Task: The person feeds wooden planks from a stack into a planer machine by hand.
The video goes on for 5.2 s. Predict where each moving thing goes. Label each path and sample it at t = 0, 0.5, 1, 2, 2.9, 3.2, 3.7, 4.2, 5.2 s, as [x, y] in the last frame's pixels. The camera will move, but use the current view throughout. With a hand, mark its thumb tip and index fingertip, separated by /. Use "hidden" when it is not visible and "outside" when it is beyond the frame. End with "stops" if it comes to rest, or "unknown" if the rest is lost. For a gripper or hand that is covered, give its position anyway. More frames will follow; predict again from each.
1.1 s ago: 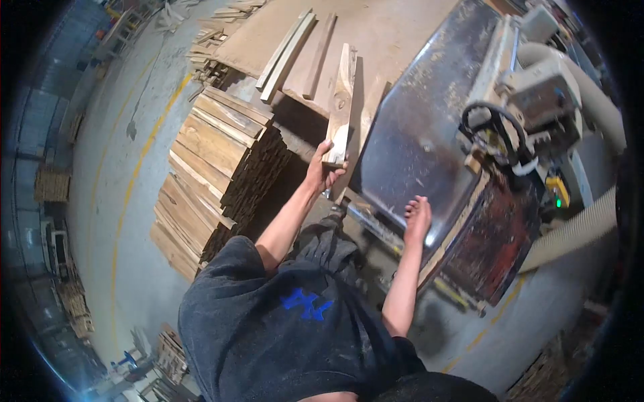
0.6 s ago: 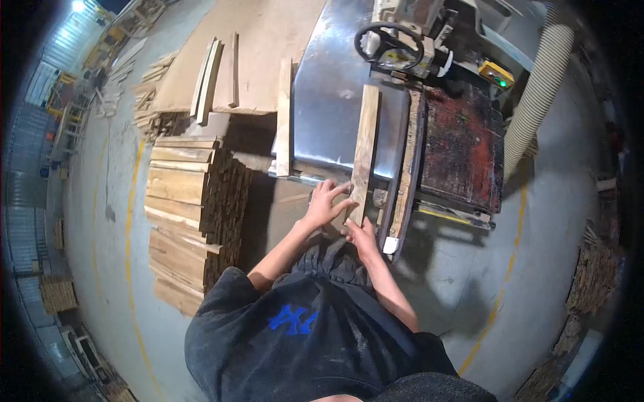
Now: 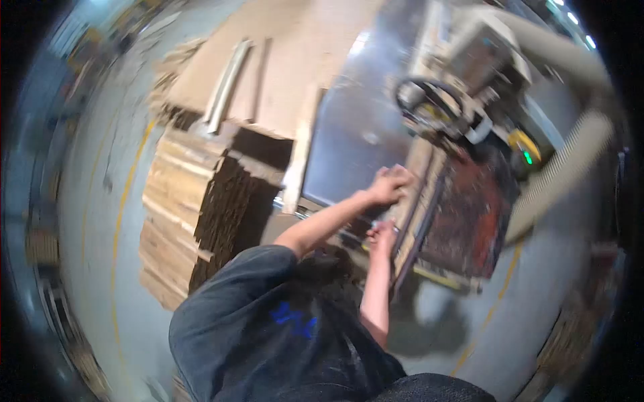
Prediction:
wide knotty wooden plank: [411, 191] [415, 161] [423, 143] hidden hidden hidden hidden hidden hidden
thin brown wooden strip: [259, 80] [259, 80] [276, 99] [357, 97] hidden hidden hidden hidden hidden
thick pale wooden plank: [229, 86] [229, 86] [229, 86] [234, 88] [358, 142] [376, 186] [410, 183] [420, 165] hidden
narrow pale wooden plank: [220, 81] [220, 81] [220, 81] [220, 81] [220, 81] [220, 81] [220, 81] [220, 81] [246, 132]
left hand: [403, 199]/[412, 180] [352, 109]/[354, 105] [269, 119]/[265, 113] [236, 127]/[223, 122] [326, 186]/[323, 186] [365, 226]/[372, 199] [405, 201]/[413, 181] [365, 112]/[370, 106] [266, 171]/[272, 166]
right hand: [393, 218]/[379, 223] [409, 188]/[392, 197] [418, 162]/[407, 168] [362, 128]/[360, 126] [327, 203]/[332, 198] [344, 248]/[345, 240] [388, 228]/[372, 229] [410, 185]/[396, 187] [365, 219]/[359, 218]

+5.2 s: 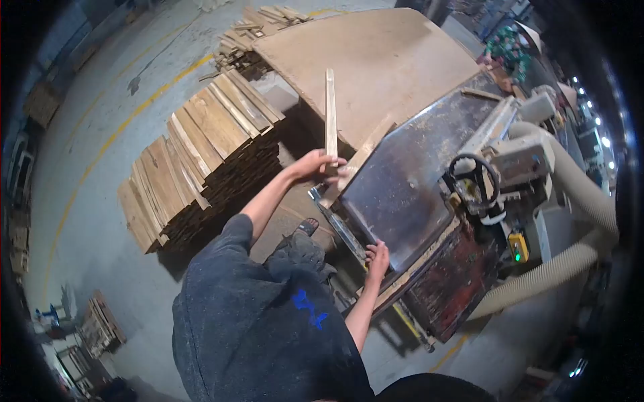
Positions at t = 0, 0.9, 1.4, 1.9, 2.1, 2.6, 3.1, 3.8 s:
narrow pale wooden plank: [330, 119] [412, 242] [428, 232] [438, 221] [441, 218] hidden hidden hidden
long light wooden plank: [358, 159] [358, 159] [358, 159] [358, 159] [365, 152] [374, 193] [363, 200] [265, 172]
left hand: [336, 160]/[339, 159] [376, 276]/[391, 252] [412, 248]/[417, 228] [406, 192]/[415, 177] [360, 175]/[361, 153] [304, 231]/[304, 218] [209, 329]/[208, 328] [156, 235]/[165, 240]
right hand: [382, 243]/[376, 241] [374, 280]/[365, 278] [404, 253]/[391, 253] [431, 230]/[418, 229] [436, 219]/[421, 220] [358, 219]/[375, 214] [351, 213]/[362, 211] [187, 167]/[207, 164]

